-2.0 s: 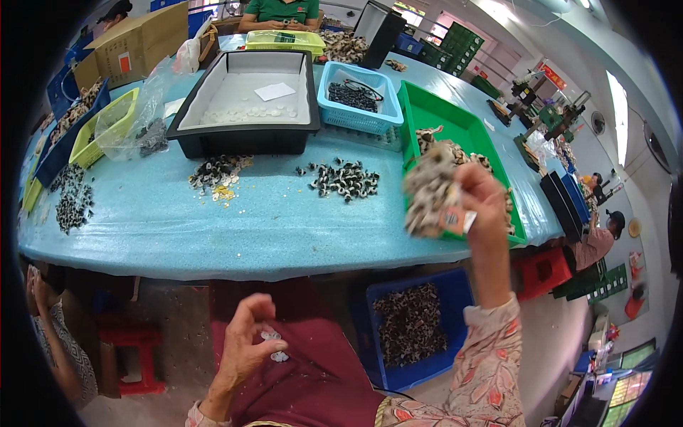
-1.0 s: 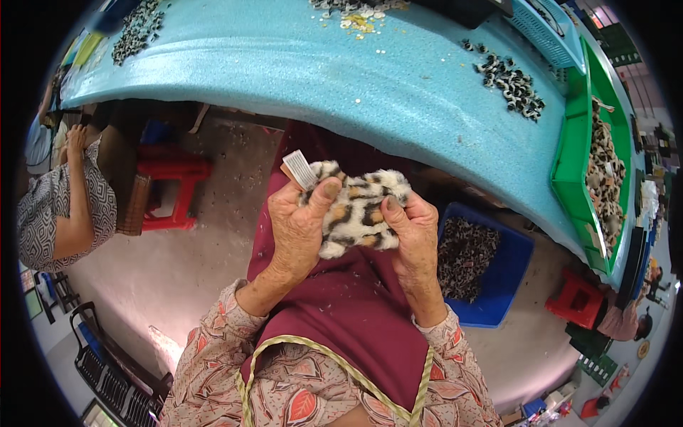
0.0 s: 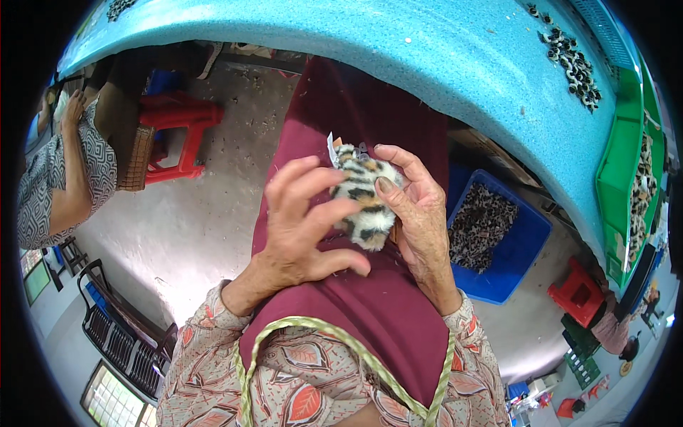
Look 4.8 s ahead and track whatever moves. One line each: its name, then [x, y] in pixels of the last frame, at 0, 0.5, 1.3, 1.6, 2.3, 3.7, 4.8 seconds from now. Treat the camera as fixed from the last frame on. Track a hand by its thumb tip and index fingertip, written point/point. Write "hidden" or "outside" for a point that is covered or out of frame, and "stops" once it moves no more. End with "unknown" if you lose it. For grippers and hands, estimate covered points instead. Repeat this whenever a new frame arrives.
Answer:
leopard-print plush toy skin: [365, 197] [350, 212] [349, 248] [347, 251] [347, 252] [292, 240] [322, 228]
left hand: [367, 254]/[349, 202] [337, 192]/[349, 188] [340, 231]/[347, 220] [339, 236]/[340, 222] [332, 232]/[348, 228] [279, 221]/[281, 220] [310, 210]/[321, 204]
right hand: [381, 177]/[378, 151] [384, 194]/[375, 180] [374, 230]/[367, 228] [369, 229]/[369, 221] [359, 224]/[368, 219] [377, 197]/[376, 190] [502, 182]/[502, 166]

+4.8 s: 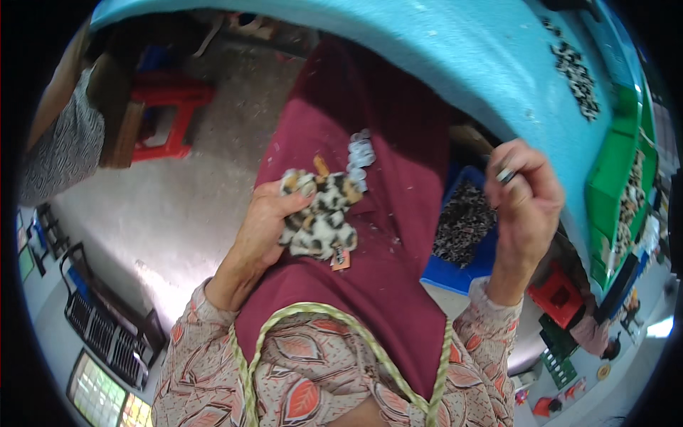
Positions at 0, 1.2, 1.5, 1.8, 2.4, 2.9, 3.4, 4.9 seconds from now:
leopard-print plush toy skin: [319, 215] [323, 231] [323, 234] [333, 233] [324, 261] [326, 261] [328, 268] [332, 277]
left hand: [308, 196]/[318, 191] [317, 227]/[320, 211] [317, 236]/[319, 219] [329, 232]/[328, 216] [308, 247]/[322, 235] [315, 257]/[322, 252] [318, 279]/[322, 269] [323, 288]/[334, 274]
right hand: [503, 177]/[505, 163] [340, 223]/[342, 214] [333, 224]/[337, 222] [346, 232]/[341, 230] [340, 274]/[341, 264] [358, 184]/[352, 178] [363, 187]/[358, 182] [346, 253]/[342, 243]

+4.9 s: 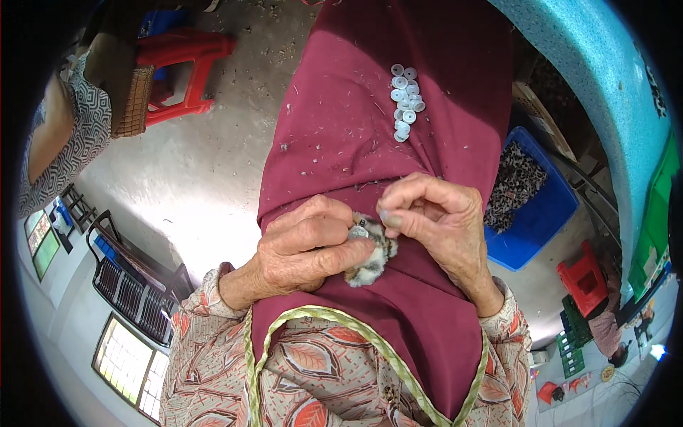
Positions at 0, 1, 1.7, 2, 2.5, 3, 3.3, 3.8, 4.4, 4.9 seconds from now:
leopard-print plush toy skin: [366, 250] [357, 232] [359, 209] [354, 210] [348, 183] [358, 186] [361, 188] [358, 187] [368, 184] [364, 180]
translucent plastic washer: [384, 216] [361, 203] hidden hidden hidden hidden hidden hidden hidden hidden
left hand: [354, 260]/[370, 248] [358, 220]/[366, 181] [349, 205]/[343, 174] [347, 212]/[343, 179] [339, 174]/[342, 155] [339, 171]/[357, 153] [359, 195]/[367, 160] [363, 189]/[371, 156] [364, 184]/[374, 149] [361, 180]/[369, 145]
right hand: [386, 219]/[382, 207] [375, 207]/[376, 178] [349, 218]/[374, 187] [348, 218]/[375, 195] [365, 164]/[361, 149] [383, 159]/[386, 138] [384, 151]/[383, 135] [376, 142]/[368, 150] [651, 115]/[651, 105] unknown

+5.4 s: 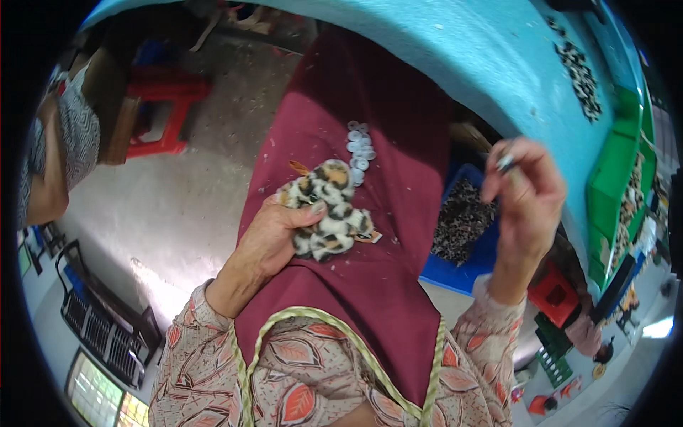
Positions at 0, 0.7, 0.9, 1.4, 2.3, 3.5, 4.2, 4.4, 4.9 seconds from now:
leopard-print plush toy skin: [324, 211] [320, 213] [320, 214] [324, 217] [334, 240] [318, 267] [310, 269] [309, 264] [311, 262]
plastic safety eye: [312, 199] [314, 206] [316, 205] [326, 218] hidden hidden hidden hidden hidden
plastic safety eye: [505, 163] [344, 217] [343, 216] [344, 218] hidden hidden hidden hidden hidden
translucent plastic washer: hidden hidden hidden hidden hidden [360, 164] [324, 237] [323, 234] [319, 233]
left hand: [325, 208]/[331, 184] [331, 208]/[332, 188] [330, 209]/[333, 189] [341, 227]/[335, 205] [333, 243]/[333, 218] [330, 274]/[335, 258] [318, 275]/[320, 257] [319, 267]/[319, 249] [318, 261]/[320, 239]
right hand: [509, 168]/[506, 149] [349, 224]/[347, 204] [348, 223]/[346, 205] [349, 221]/[349, 211] [350, 232]/[352, 223] [364, 165]/[368, 156] [328, 245]/[321, 231] [333, 239]/[322, 228] [329, 235]/[320, 225]

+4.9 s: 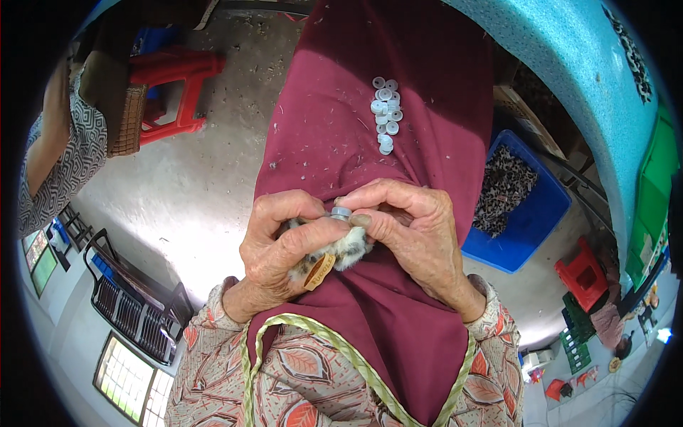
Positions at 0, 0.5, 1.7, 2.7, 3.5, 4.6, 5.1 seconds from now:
leopard-print plush toy skin: [331, 248] [332, 231] [331, 192] [336, 193] [335, 206] [354, 216] [356, 213]
plastic safety eye: hidden hidden hidden hidden [331, 203] [375, 214] [378, 205]
plastic safety eye: hidden hidden hidden hidden [359, 203] [393, 223] [396, 216]
left hand: [340, 244]/[340, 221] [341, 226]/[341, 195] [325, 184]/[325, 162] [328, 183]/[327, 167] [315, 196]/[335, 176] [336, 202]/[367, 194] [335, 181]/[369, 183]
right hand: [353, 215]/[342, 203] [347, 230]/[359, 205] [333, 183]/[344, 170] [333, 193]/[343, 174] [357, 181]/[356, 177] [361, 183]/[361, 179] [367, 173]/[366, 175]

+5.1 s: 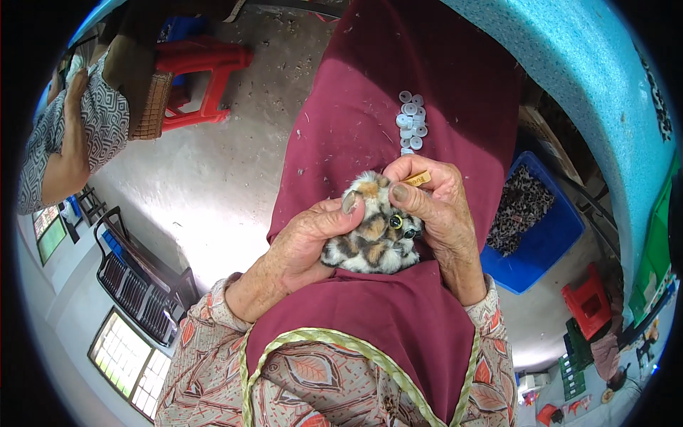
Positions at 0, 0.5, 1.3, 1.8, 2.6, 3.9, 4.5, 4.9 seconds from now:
leopard-print plush toy skin: [372, 226] [373, 226] [357, 204] [353, 202] [354, 203] [359, 216] [367, 226] [365, 257]
plastic safety eye: [395, 221] [395, 220] [361, 195] [358, 192] [365, 187] hidden hidden hidden
plastic safety eye: [411, 234] [411, 233] hidden hidden [383, 201] hidden hidden hidden
plastic safety eye: hidden hidden hidden hidden [436, 176] [375, 215] hidden hidden
left hand: [355, 194]/[388, 198] [363, 196]/[386, 202] [333, 175]/[352, 165] [334, 175]/[352, 162] [335, 167]/[364, 170] [364, 204]/[367, 187] [372, 245]/[374, 213] [359, 258]/[363, 246]

